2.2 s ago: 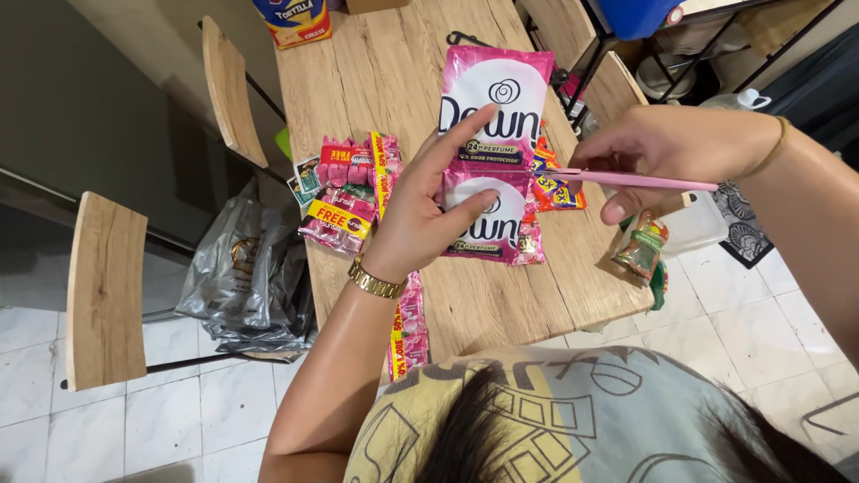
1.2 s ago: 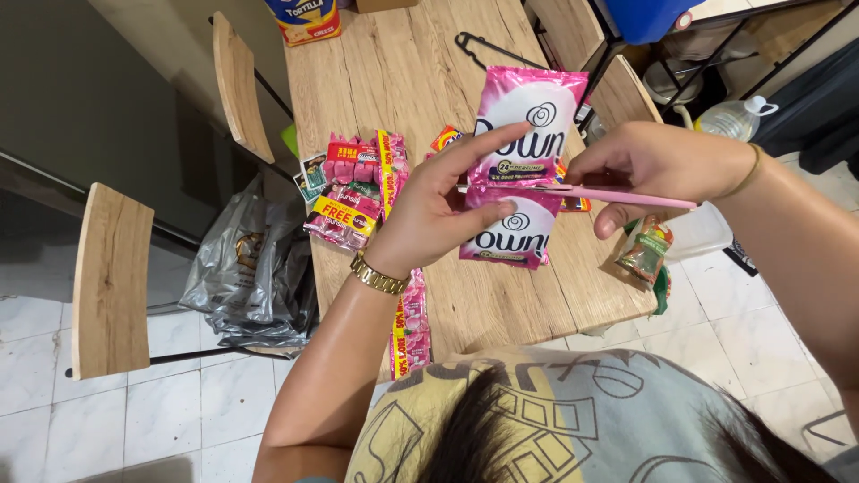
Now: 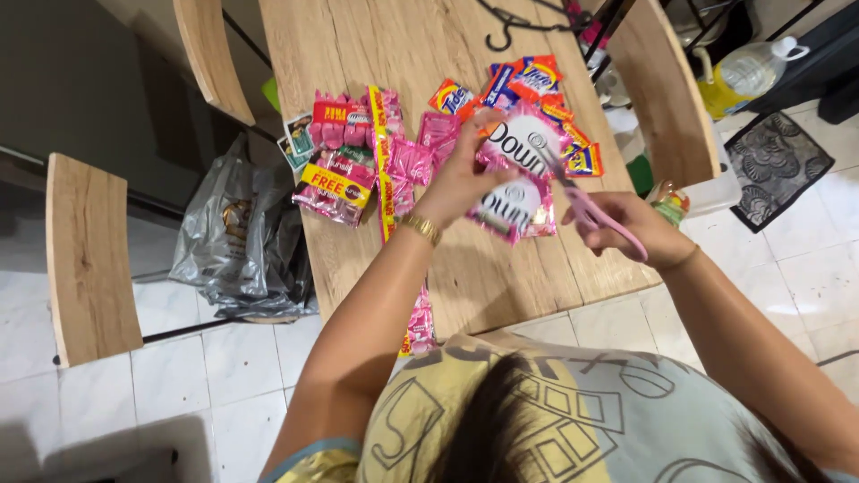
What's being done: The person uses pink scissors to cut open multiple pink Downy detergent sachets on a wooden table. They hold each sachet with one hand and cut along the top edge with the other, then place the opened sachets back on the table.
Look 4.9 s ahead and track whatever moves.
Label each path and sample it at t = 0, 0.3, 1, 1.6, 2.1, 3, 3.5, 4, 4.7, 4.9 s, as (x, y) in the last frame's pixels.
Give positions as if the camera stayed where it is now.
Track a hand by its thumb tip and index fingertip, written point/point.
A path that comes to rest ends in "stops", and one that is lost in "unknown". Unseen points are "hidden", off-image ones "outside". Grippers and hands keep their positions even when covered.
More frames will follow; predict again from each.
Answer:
pink-handled scissors: (585, 201) (582, 238) (590, 218) (528, 52) (616, 52) (632, 155) (613, 159) (610, 173) (602, 188) (584, 174)
pair of pink and white Downy sachets: (515, 172) (475, 183) (475, 183) (475, 183) hidden hidden hidden hidden hidden hidden
pink and yellow Garden Bloom sachet strip: (405, 235) (404, 225) (402, 216) (459, 171) (478, 144) (514, 154) (524, 156) (539, 174) (573, 188) (561, 196)
left hand: (512, 176)/(502, 123) (405, 179)/(385, 167) (404, 161)/(397, 147) (418, 213)/(396, 175) (473, 166)/(479, 90) (512, 171)/(521, 78) (525, 182)/(535, 90) (522, 196)/(546, 108) (549, 201)/(578, 111) (550, 201)/(581, 110)
right hand: (584, 254)/(566, 227) (571, 269)/(567, 253) (572, 251)/(570, 237) (467, 119)/(482, 96) (602, 117)/(566, 69) (629, 213)/(570, 159) (625, 219)/(585, 170) (631, 231)/(593, 189) (624, 244)/(559, 177) (599, 220)/(566, 185)

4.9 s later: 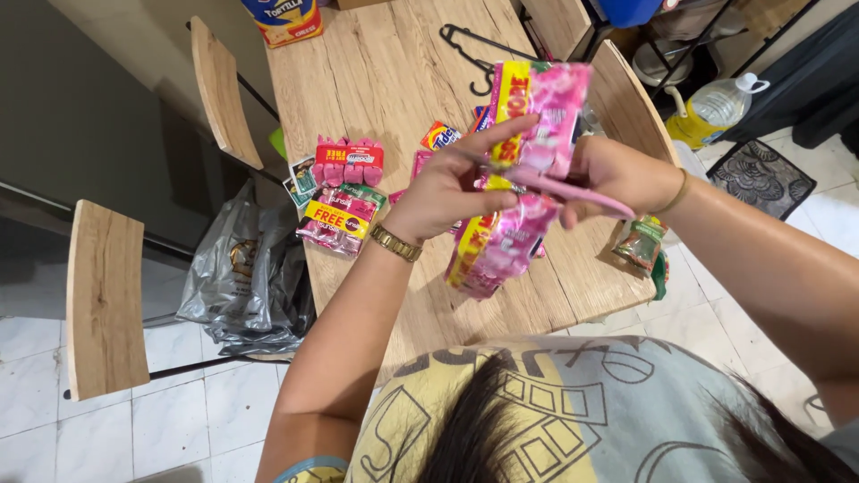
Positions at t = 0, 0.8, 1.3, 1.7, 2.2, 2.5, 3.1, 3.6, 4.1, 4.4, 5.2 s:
pink-handled scissors: (548, 184) (574, 68) (604, 180) (602, 176) (600, 179) (584, 183) (563, 189) (559, 196) (540, 158) (567, 49) (618, 166)
pink and yellow Garden Bloom sachet strip: (517, 195) (500, 158) (478, 165) (495, 161) (494, 167) (503, 173) (509, 171) (511, 206) (484, 194) (500, 154) (482, 158)
left hand: (516, 206)/(534, 127) (487, 189)/(474, 111) (482, 181)/(473, 87) (495, 189)/(485, 85) (497, 189)/(487, 88) (503, 197)/(495, 94) (497, 198)/(511, 114) (511, 214)/(520, 125) (478, 159)/(451, 99) (493, 181)/(473, 117) (493, 192)/(483, 96)
right hand: (562, 222)/(535, 196) (531, 102)/(541, 76) (597, 227)/(571, 188) (608, 226)/(577, 192) (607, 225)/(586, 194) (591, 231)/(572, 199) (581, 243)/(551, 201) (578, 249)/(544, 208) (512, 186)/(523, 147) (519, 93)/(543, 48) (620, 227)/(585, 185)

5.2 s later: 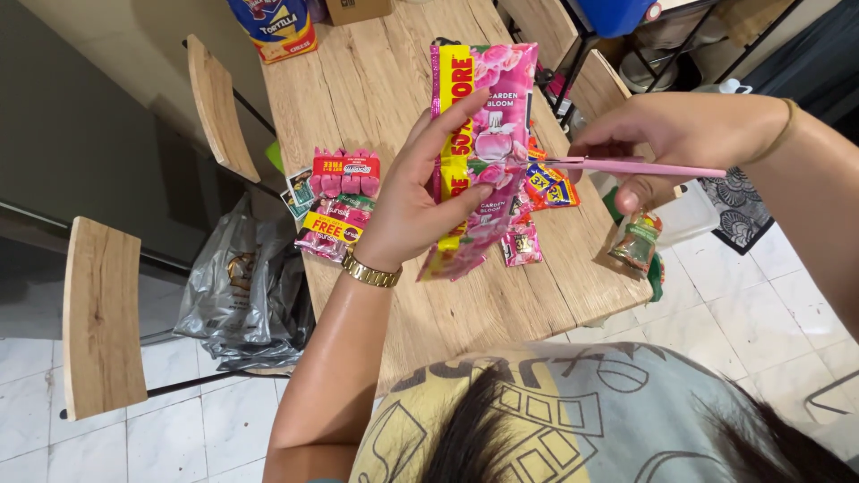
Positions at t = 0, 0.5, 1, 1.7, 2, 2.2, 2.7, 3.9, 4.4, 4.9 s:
pink-handled scissors: (611, 166) (611, 167) (598, 165) (583, 177) (574, 189) (566, 192) (563, 201) (553, 82) (643, 167) (628, 176)
pink and yellow Garden Bloom sachet strip: (479, 161) (479, 159) (474, 170) (490, 180) (505, 187) (507, 187) (514, 195) (488, 162) (487, 161) (503, 161)
left hand: (491, 194)/(479, 101) (489, 194)/(479, 101) (479, 192)/(473, 110) (495, 205)/(495, 118) (504, 226)/(510, 127) (508, 223)/(511, 133) (517, 224)/(523, 140) (492, 177)/(435, 90) (490, 191)/(483, 103) (503, 196)/(500, 102)
right hand: (615, 224)/(579, 186) (626, 221)/(575, 182) (610, 210)/(586, 182) (595, 229)/(554, 185) (602, 242)/(559, 206) (598, 248)/(553, 199) (595, 259)/(541, 205) (513, 136)/(530, 101) (647, 207)/(596, 175) (630, 234)/(587, 186)

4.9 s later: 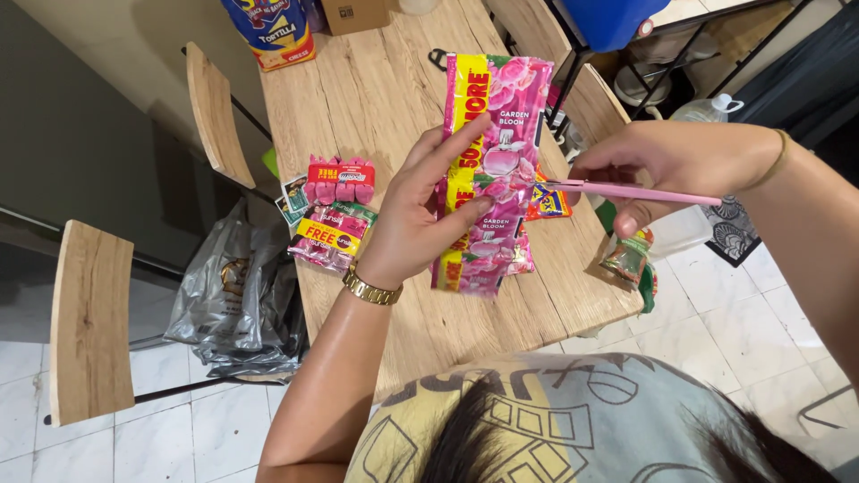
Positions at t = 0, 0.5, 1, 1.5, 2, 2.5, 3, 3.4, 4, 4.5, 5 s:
pink-handled scissors: (615, 190) (619, 186) (612, 185) (594, 190) (561, 199) (551, 208) (555, 195) (525, 103) (591, 182) (585, 179) (584, 178)
pink and yellow Garden Bloom sachet strip: (490, 174) (490, 172) (494, 174) (497, 178) (503, 189) (519, 201) (463, 228) (482, 174) (432, 153) (471, 161) (470, 163)
left hand: (491, 209)/(487, 117) (488, 205)/(486, 116) (491, 207)/(489, 118) (495, 211)/(494, 124) (497, 214)/(493, 129) (508, 225)/(512, 143) (460, 195)/(417, 115) (467, 201)/(426, 140) (440, 183)/(417, 100) (469, 200)/(459, 104) (467, 202)/(456, 105)
right hand: (615, 248)/(575, 199) (620, 241)/(588, 205) (616, 232)/(583, 201) (605, 243)/(592, 206) (585, 254)/(550, 211) (572, 262)/(557, 224) (557, 247)/(532, 214) (488, 153)/(500, 119) (585, 222)/(563, 196) (586, 226)/(560, 192) (590, 225)/(556, 193)

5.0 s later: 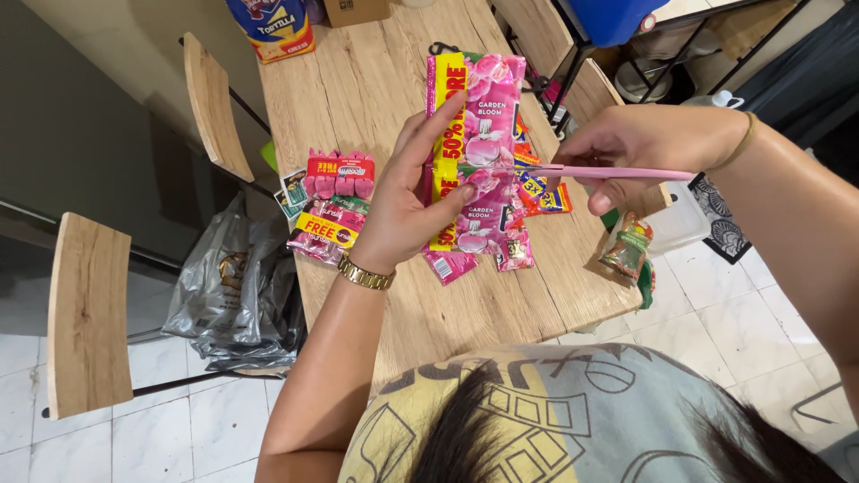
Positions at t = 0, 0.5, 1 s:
pink-handled scissors: (588, 172) (576, 171) (564, 182)
left hand: (470, 195)/(462, 96) (474, 194)/(465, 97) (494, 209)/(492, 111)
right hand: (594, 219)/(560, 187) (592, 215)/(567, 190) (580, 228)/(570, 205)

